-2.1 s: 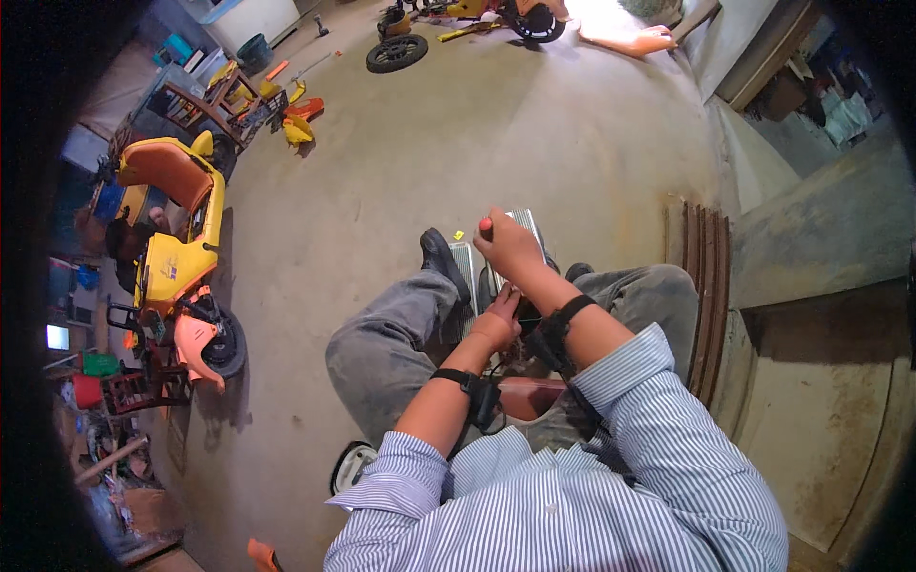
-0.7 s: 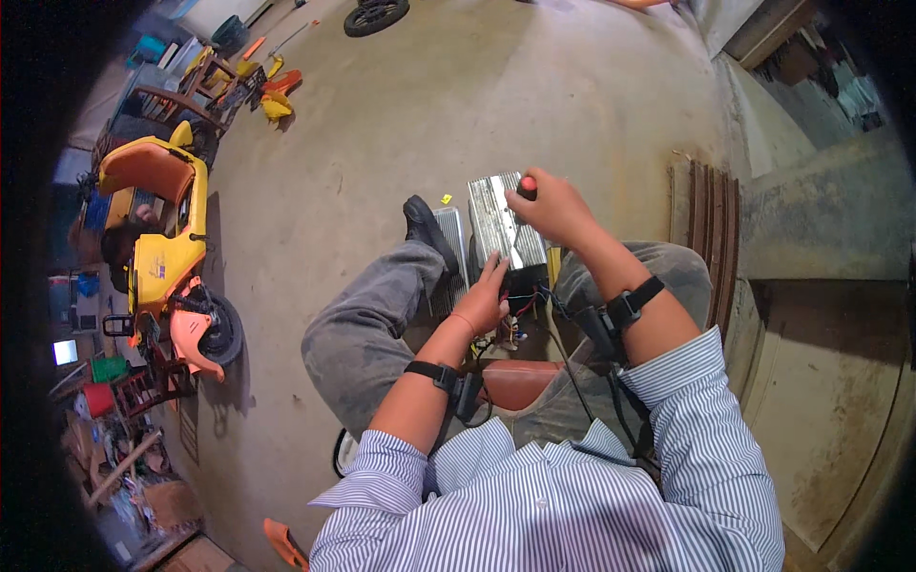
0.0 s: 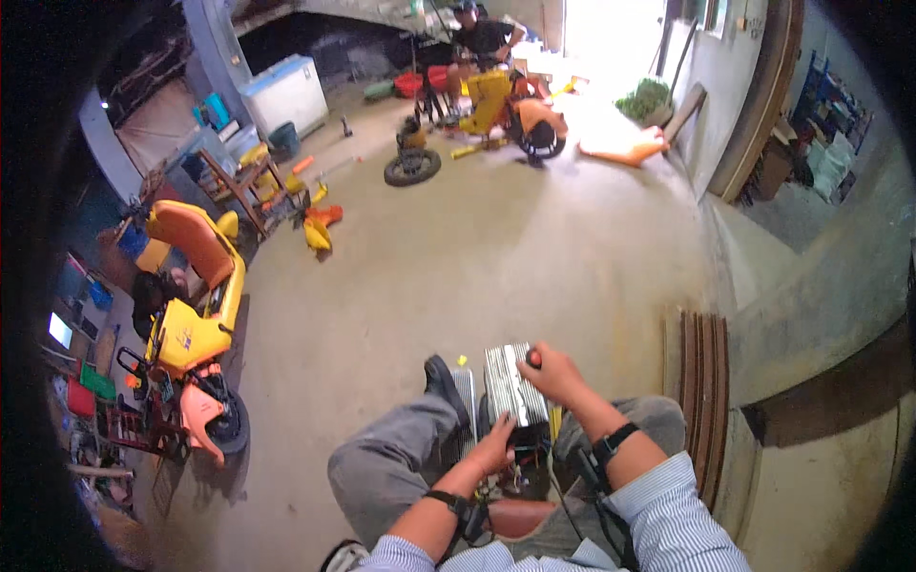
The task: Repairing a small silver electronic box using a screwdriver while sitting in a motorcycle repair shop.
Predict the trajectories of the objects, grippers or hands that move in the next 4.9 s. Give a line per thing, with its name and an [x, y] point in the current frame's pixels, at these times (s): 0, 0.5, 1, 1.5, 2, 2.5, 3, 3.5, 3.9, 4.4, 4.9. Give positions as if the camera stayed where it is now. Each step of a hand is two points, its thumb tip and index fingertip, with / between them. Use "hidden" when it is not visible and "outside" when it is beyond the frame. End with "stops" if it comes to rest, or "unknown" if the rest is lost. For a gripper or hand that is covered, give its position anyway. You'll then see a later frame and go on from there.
red and black screwdriver: [534, 359] [528, 363] [524, 383] [536, 360] [533, 360] [529, 353] [528, 352] [523, 355] [534, 349] [524, 356] [525, 356]
right hand: [519, 365]/[533, 359] [517, 375]/[527, 358] [508, 399]/[517, 383] [517, 365]/[536, 364] [514, 367]/[534, 363] [520, 367]/[526, 340] [518, 363]/[526, 339] [522, 362]/[514, 338] [525, 357]/[531, 333] [524, 363]/[515, 339] [521, 367]/[518, 343]

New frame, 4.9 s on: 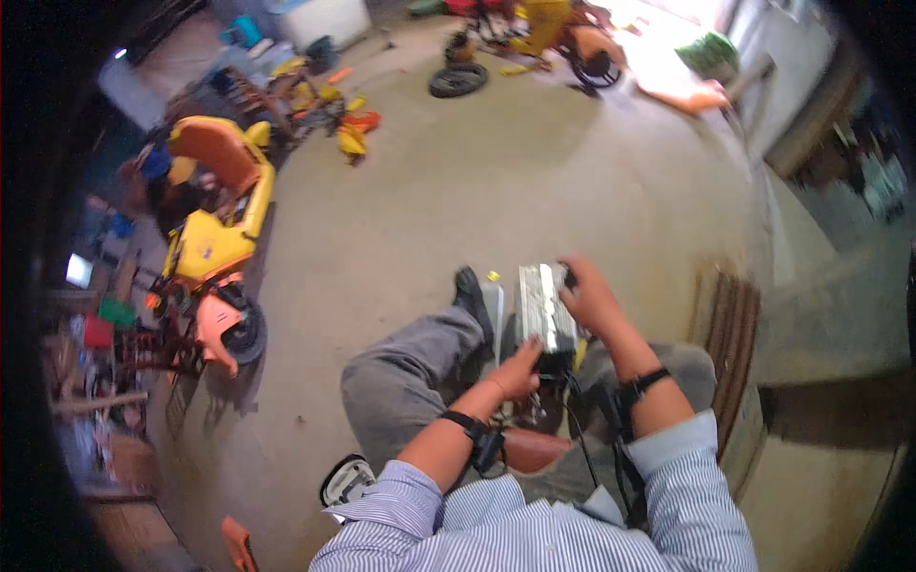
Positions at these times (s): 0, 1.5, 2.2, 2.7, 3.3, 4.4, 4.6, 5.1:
left hand: [534, 377]/[541, 341] [539, 369]/[546, 334] [537, 369]/[544, 335] [537, 369]/[543, 335] [535, 371]/[541, 337] [539, 339]/[537, 321] [546, 304]/[540, 280] [561, 269]/[560, 241]
right hand: [562, 289]/[564, 262] [565, 282]/[568, 261] [563, 283]/[566, 259] [565, 285]/[567, 260] [564, 287]/[566, 263] [554, 275]/[554, 256] [551, 274]/[556, 252] [562, 281]/[574, 268]

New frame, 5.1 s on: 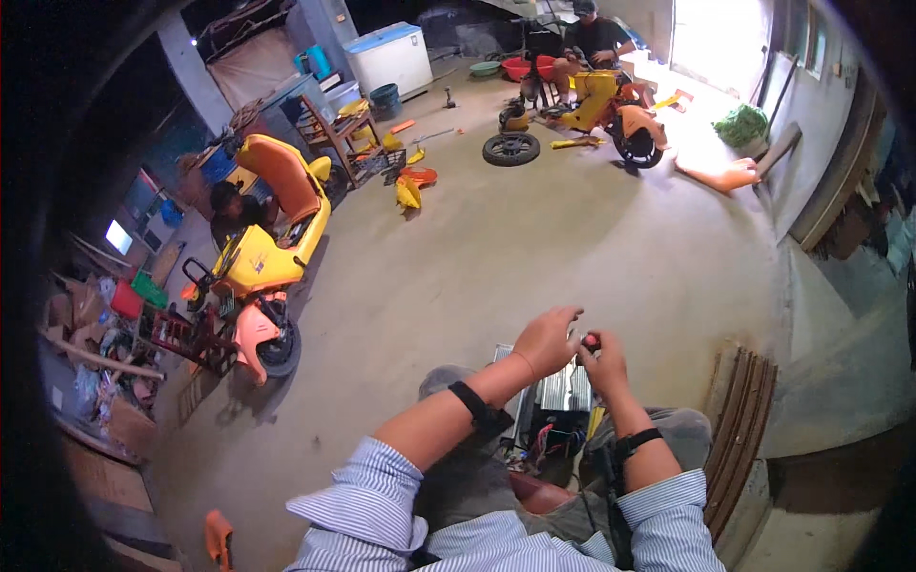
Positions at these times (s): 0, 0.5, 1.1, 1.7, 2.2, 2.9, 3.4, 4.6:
left hand: [573, 338]/[574, 314] [577, 342]/[570, 326] [572, 361]/[573, 340] [573, 352]/[573, 334] [570, 355]/[569, 337] [572, 357]/[576, 337] [571, 357]/[579, 337] [575, 359]/[590, 335]

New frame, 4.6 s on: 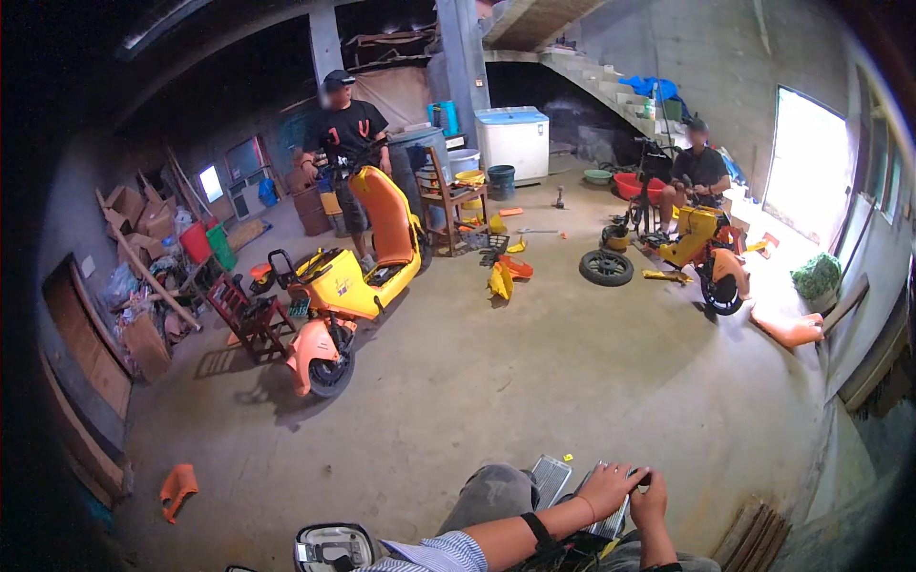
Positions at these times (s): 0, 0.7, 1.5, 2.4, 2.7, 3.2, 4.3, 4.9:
red and black screwdriver: [641, 479] [643, 480] [645, 477] [635, 475] [632, 476] [626, 473] stops
left hand: [623, 486]/[644, 467] [623, 487]/[646, 469] [623, 482]/[643, 465] [613, 484]/[638, 468] [613, 482]/[636, 467] [612, 480]/[630, 464] [607, 472]/[609, 460] [616, 477]/[627, 466]
right hand: [631, 483]/[643, 475] [632, 483]/[640, 471] [633, 476]/[643, 470] [626, 476]/[634, 467] [623, 476]/[635, 464] [617, 475]/[631, 461] [615, 476]/[626, 465] [615, 480]/[623, 466]

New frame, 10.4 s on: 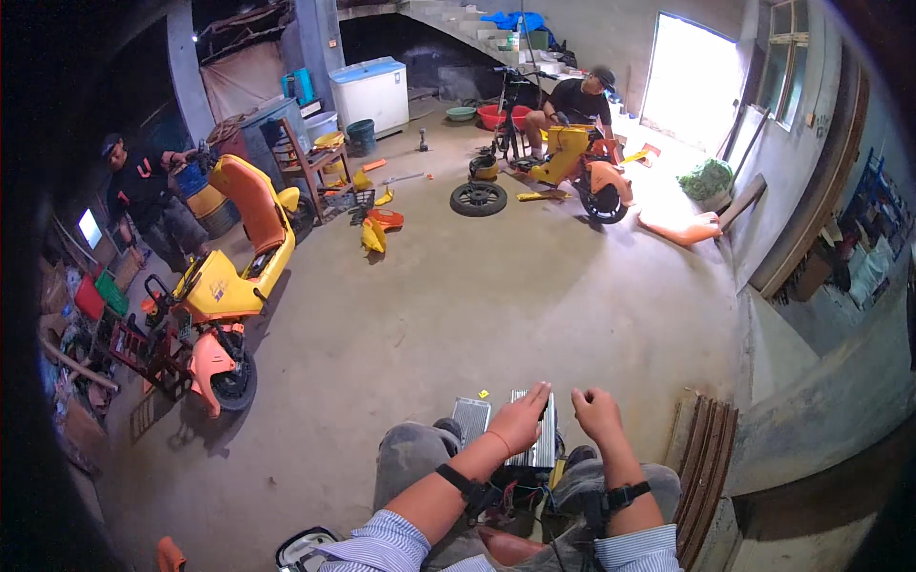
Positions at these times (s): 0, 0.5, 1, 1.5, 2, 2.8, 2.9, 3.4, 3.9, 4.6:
left hand: [536, 424]/[547, 384] [540, 422]/[554, 387] [534, 420]/[548, 386] [533, 424]/[548, 385] [533, 422]/[547, 384] [535, 420]/[547, 382] [534, 420]/[546, 382] [526, 416]/[536, 381] [529, 425]/[536, 390] [520, 425]/[527, 392]
right hand: [574, 398]/[582, 407] [572, 408]/[582, 407] [567, 409]/[576, 409] [565, 410]/[574, 407] [548, 422]/[553, 416] unknown

